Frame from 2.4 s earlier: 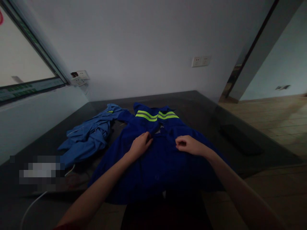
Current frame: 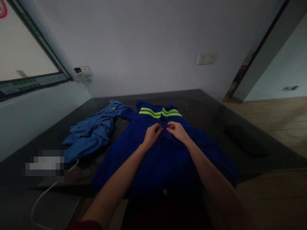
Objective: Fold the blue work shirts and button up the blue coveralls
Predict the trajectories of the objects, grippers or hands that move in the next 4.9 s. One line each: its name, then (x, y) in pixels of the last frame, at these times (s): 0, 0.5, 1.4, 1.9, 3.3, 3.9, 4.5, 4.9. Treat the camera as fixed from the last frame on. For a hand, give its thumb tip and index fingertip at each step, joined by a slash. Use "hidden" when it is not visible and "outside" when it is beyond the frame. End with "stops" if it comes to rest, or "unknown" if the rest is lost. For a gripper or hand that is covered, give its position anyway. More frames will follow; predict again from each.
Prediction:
dark blue coveralls with reflective stripes: (162, 147) (162, 147) (162, 147) (162, 146) (162, 146) (162, 147) (157, 149) (155, 149)
left hand: (163, 129)/(162, 130) (163, 129)/(163, 129) (162, 128)/(163, 129) (162, 129)/(163, 129) (164, 130)/(162, 134) (163, 131)/(161, 136) (163, 135)/(163, 139) (163, 135)/(162, 139)
right hand: (167, 129)/(166, 128) (167, 128)/(166, 126) (167, 128)/(166, 127) (165, 127)/(166, 128) (165, 130)/(166, 131) (164, 129)/(167, 131) (165, 111)/(164, 112) (158, 106)/(161, 107)

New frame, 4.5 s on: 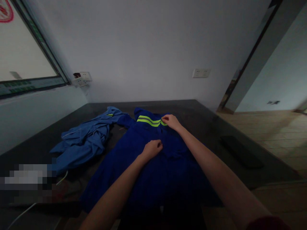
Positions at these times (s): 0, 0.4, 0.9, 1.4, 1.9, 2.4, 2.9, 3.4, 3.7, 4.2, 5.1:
dark blue coveralls with reflective stripes: (154, 160) (152, 160) (153, 157) (152, 156) (152, 158) (153, 146) (148, 139) (151, 142) (153, 143) (157, 148) (158, 151)
left hand: (161, 145)/(161, 148) (161, 145)/(160, 148) (162, 141)/(158, 145) (163, 145)/(160, 148) (163, 145)/(160, 149) (155, 132)/(152, 136) (152, 126)/(151, 129) (153, 128)/(153, 130) (152, 125)/(153, 125) (155, 142)/(156, 139) (156, 143)/(154, 141)
right hand: (163, 120)/(162, 120) (157, 115)/(159, 116) (159, 110)/(164, 112) (159, 119)/(160, 117) (158, 120)/(159, 117) (158, 95)/(159, 95) (150, 96)/(151, 95) (149, 127)/(151, 129) (153, 145)/(156, 143) (163, 142)/(161, 136) (167, 135)/(166, 135)

